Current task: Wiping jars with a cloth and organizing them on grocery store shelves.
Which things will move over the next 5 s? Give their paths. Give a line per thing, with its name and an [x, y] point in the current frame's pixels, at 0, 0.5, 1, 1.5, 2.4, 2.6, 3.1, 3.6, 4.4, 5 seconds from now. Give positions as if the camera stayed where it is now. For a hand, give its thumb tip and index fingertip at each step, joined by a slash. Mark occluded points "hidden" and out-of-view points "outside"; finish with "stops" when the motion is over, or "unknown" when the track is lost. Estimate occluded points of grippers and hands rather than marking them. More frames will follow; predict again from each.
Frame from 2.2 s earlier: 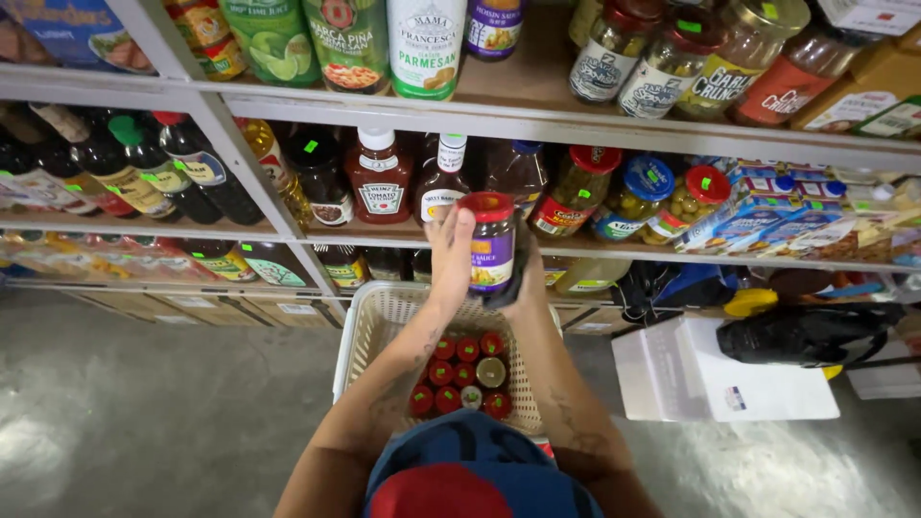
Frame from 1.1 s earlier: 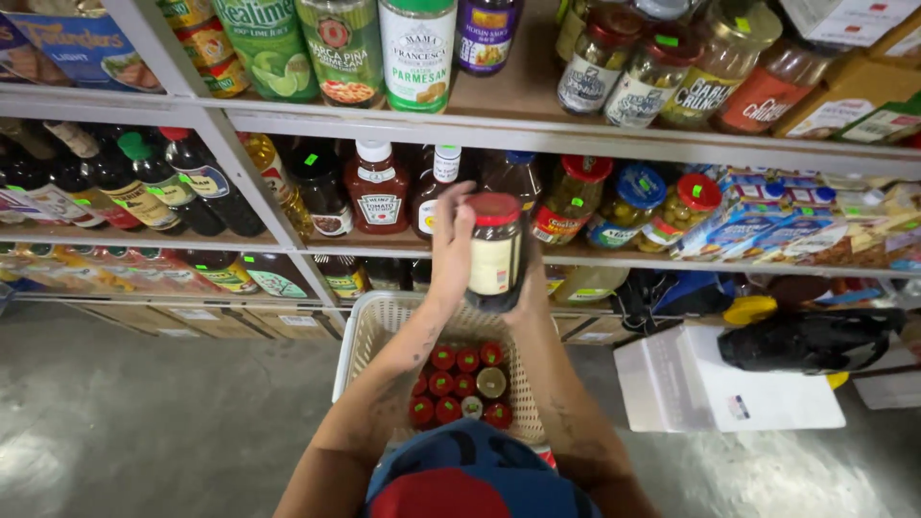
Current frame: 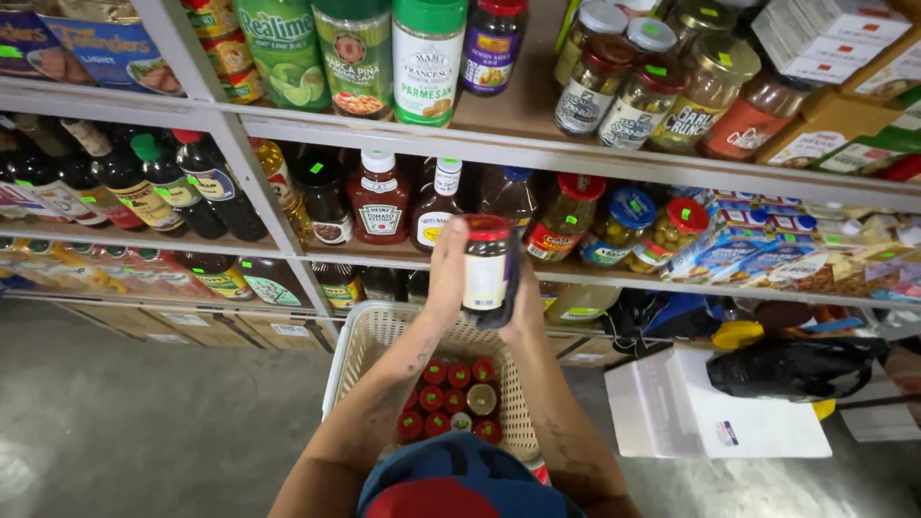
red-lidded sauce jar with purple label: [486, 265] [485, 274] [492, 239] [471, 244] [478, 248] [467, 249] [489, 240] [479, 252] [489, 232] [469, 242]
dark gray cloth: [504, 295] [496, 220] [505, 239] [503, 271] [499, 277] [512, 254] [502, 295] [501, 301] [496, 293] [497, 250]
left hand: [464, 218]/[467, 214] [482, 235]/[483, 230] [476, 219]/[482, 217] [436, 209]/[479, 218] [480, 231]/[461, 217] [464, 218]/[461, 216] [494, 221]/[476, 202] [466, 216]/[459, 205] [456, 209]/[462, 190] [439, 207]/[481, 215]
right hand: [522, 250]/[503, 235] [498, 234]/[491, 205] [498, 263]/[499, 240] [503, 257]/[498, 230] [503, 235]/[489, 239] [460, 267]/[468, 226] [527, 239]/[511, 227] [532, 215]/[503, 224] [540, 253]/[518, 232] [470, 260]/[467, 223]

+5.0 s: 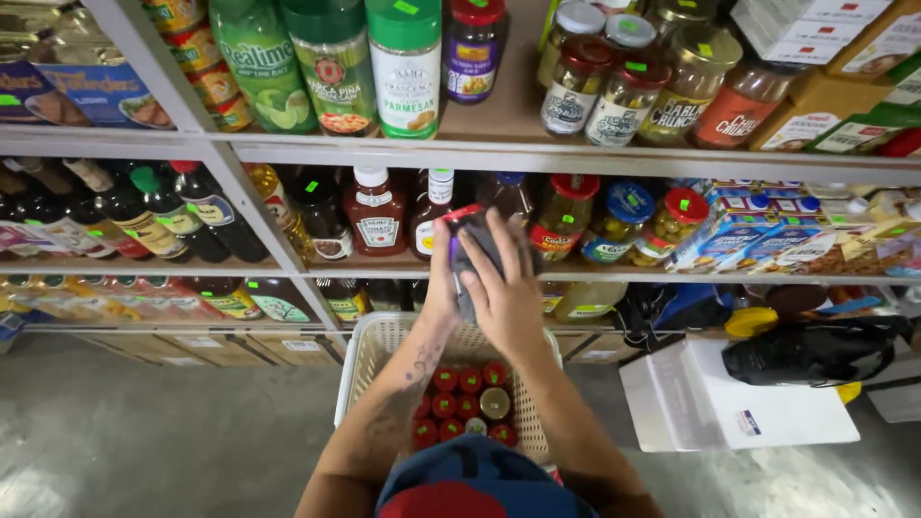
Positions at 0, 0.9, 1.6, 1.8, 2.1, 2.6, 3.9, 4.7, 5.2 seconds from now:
red-lidded sauce jar with purple label: [466, 248] [463, 229] [485, 276] [475, 266] [461, 251] [456, 251] [488, 59] stops
dark gray cloth: [492, 256] [492, 282] [517, 304] [506, 241] [481, 281] [511, 296] [519, 161] [513, 171] [514, 162]
left hand: [434, 215]/[477, 220] [414, 202]/[462, 204] [515, 312]/[492, 246] [472, 257]/[465, 232] [477, 256]/[474, 234] [437, 222]/[446, 212] [506, 128]/[463, 81] [495, 138]/[459, 93] [491, 151]/[465, 95]
right hand: [465, 267]/[461, 231] [485, 267]/[484, 225] [483, 229]/[467, 227] [449, 257]/[452, 232] [487, 240]/[481, 217] [513, 265]/[513, 223] [502, 117]/[521, 74] [503, 114]/[518, 81] [489, 105]/[517, 71]

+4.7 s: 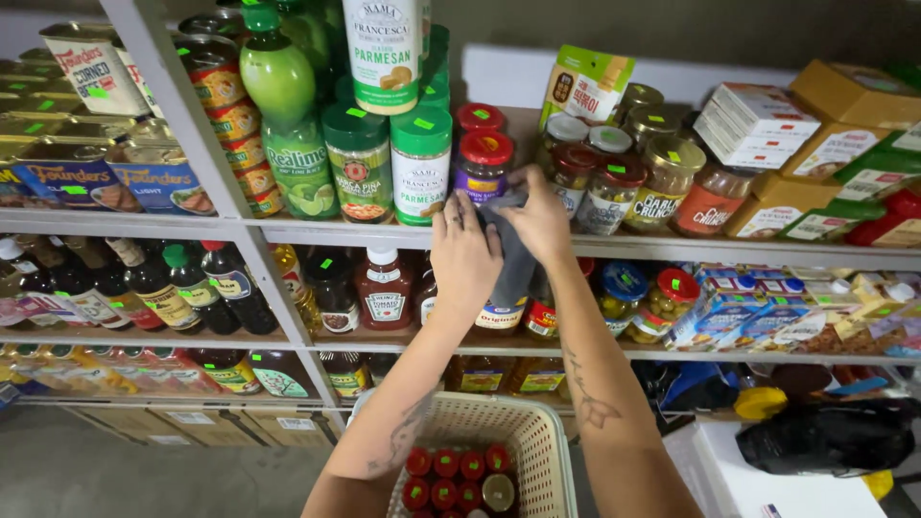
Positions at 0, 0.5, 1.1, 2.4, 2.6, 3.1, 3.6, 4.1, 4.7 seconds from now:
red-lidded sauce jar with purple label: [484, 170] [485, 167] [480, 166] [480, 146] [475, 162] stops
red-lidded sauce jar with purple label: outside outside outside outside outside outside hidden hidden [458, 473]
dark gray cloth: [511, 259] [511, 251] [514, 264] [509, 248] [512, 258] [462, 382] [455, 484] [476, 494] [474, 454]
left hand: [494, 231]/[462, 194] [491, 242]/[467, 196] [498, 208]/[464, 187] [509, 178]/[460, 171] [507, 185]/[476, 199] [452, 381]/[446, 376] [440, 502]/[442, 505] [447, 504]/[451, 511] [468, 515]/[464, 453]
right hand: [501, 210]/[513, 184] [489, 203]/[512, 176] [471, 198]/[493, 143] [460, 173]/[487, 137] [491, 195]/[507, 165] [447, 373]/[452, 344] [457, 479]/[462, 468] [458, 517]/[472, 486] [470, 487]/[477, 439]

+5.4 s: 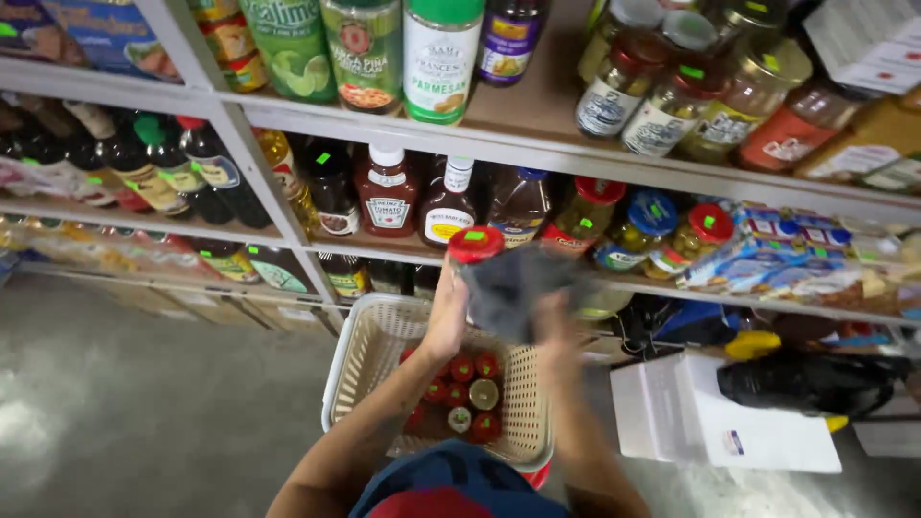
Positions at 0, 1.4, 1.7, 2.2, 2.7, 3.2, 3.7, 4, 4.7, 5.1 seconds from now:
red-lidded sauce jar with purple label: [476, 263] [473, 286] [449, 267] [472, 284] [471, 274] [460, 269] [462, 273] [490, 264] [463, 257] [491, 268]
dark gray cloth: [521, 288] [499, 330] [519, 304] [506, 272] [503, 316] [478, 279] [500, 272] [491, 325] [478, 297] [494, 330]
left hand: [471, 278]/[467, 245] [424, 246]/[488, 253] [402, 235]/[462, 242] [470, 266]/[464, 240] [459, 253]/[458, 227] [465, 245]/[468, 237] [461, 246]/[456, 234] [478, 248]/[465, 210] [465, 234]/[465, 219] [470, 252]/[470, 207]
right hand: [557, 294]/[563, 271] [520, 287]/[512, 271] [529, 317]/[540, 289] [507, 226]/[513, 211] [500, 262]/[484, 240] [457, 277]/[478, 239] [478, 270]/[486, 228] [527, 266]/[507, 253] [464, 297]/[475, 257] [532, 267]/[519, 258]

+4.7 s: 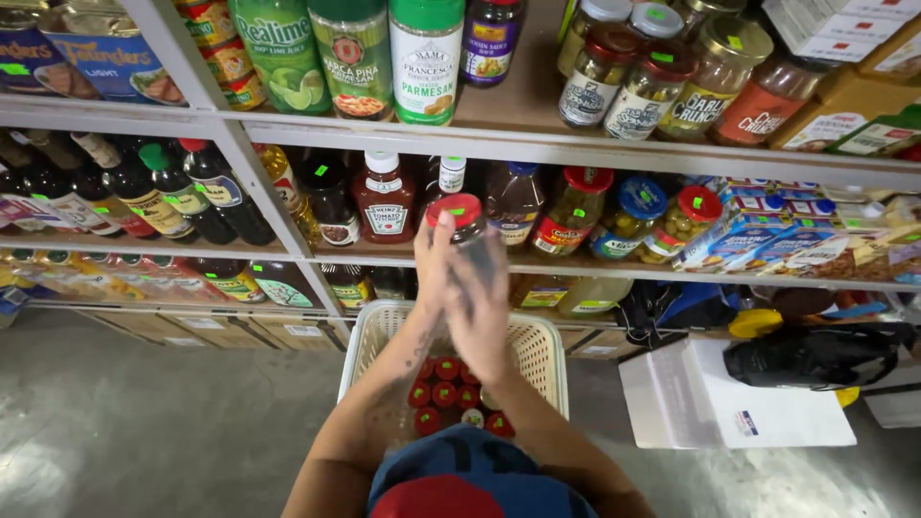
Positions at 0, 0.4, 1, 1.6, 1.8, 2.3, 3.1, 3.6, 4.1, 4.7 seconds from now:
red-lidded sauce jar with purple label: [459, 237] [486, 245] [464, 243] [491, 239] [492, 235] [470, 233] [480, 263] [468, 234] [459, 221] [521, 127]
dark gray cloth: [475, 270] [493, 306] [500, 278] [530, 268] [511, 288] [484, 250] [498, 245] [472, 273] [483, 287] [523, 198]
left hand: [459, 214]/[459, 203] [464, 230]/[463, 188] [443, 221]/[450, 203] [497, 224]/[463, 206] [482, 229]/[482, 196] [489, 230]/[467, 207] [492, 262]/[479, 224] [454, 216]/[458, 203] [426, 214]/[430, 187] [502, 152]/[483, 47]
right hand: [461, 270]/[469, 233] [524, 243]/[512, 237] [518, 211]/[490, 207] [564, 254]/[548, 238] [555, 240]/[532, 231] [488, 245]/[496, 201] [483, 227]/[477, 202] [456, 274]/[471, 232] [492, 243]/[520, 231] [483, 200]/[522, 144]

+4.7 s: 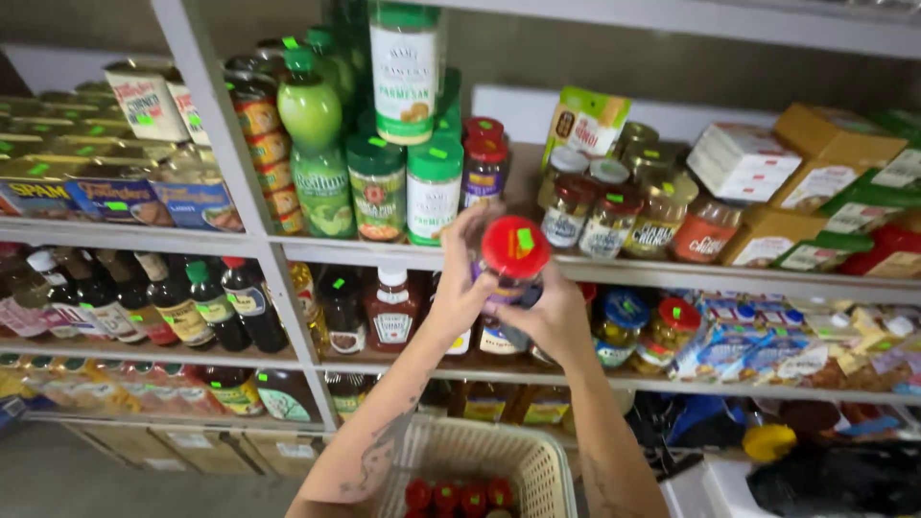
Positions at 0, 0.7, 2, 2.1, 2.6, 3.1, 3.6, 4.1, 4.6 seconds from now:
red-lidded sauce jar with purple label: [511, 259] [492, 206] [488, 198] [486, 195] [486, 189] [486, 185] [487, 182] [483, 185] hidden
dark gray cloth: [515, 314] [529, 260] [513, 262] [513, 259] [512, 253] [509, 250] [509, 247] [506, 251] [476, 409]
left hand: [495, 280]/[480, 206] [489, 256]/[468, 213] [481, 250]/[467, 218] [479, 249]/[465, 215] [481, 247]/[462, 209] [480, 241]/[463, 206] [479, 239]/[464, 205] [482, 246]/[472, 217] [469, 405]/[462, 397]
right hand: [482, 315]/[513, 270] [478, 233]/[490, 202] [478, 229]/[494, 210] [477, 227]/[494, 210] [478, 218]/[493, 201] [468, 210]/[487, 179] [462, 203]/[484, 179] [477, 210]/[497, 203] [469, 404]/[472, 375]

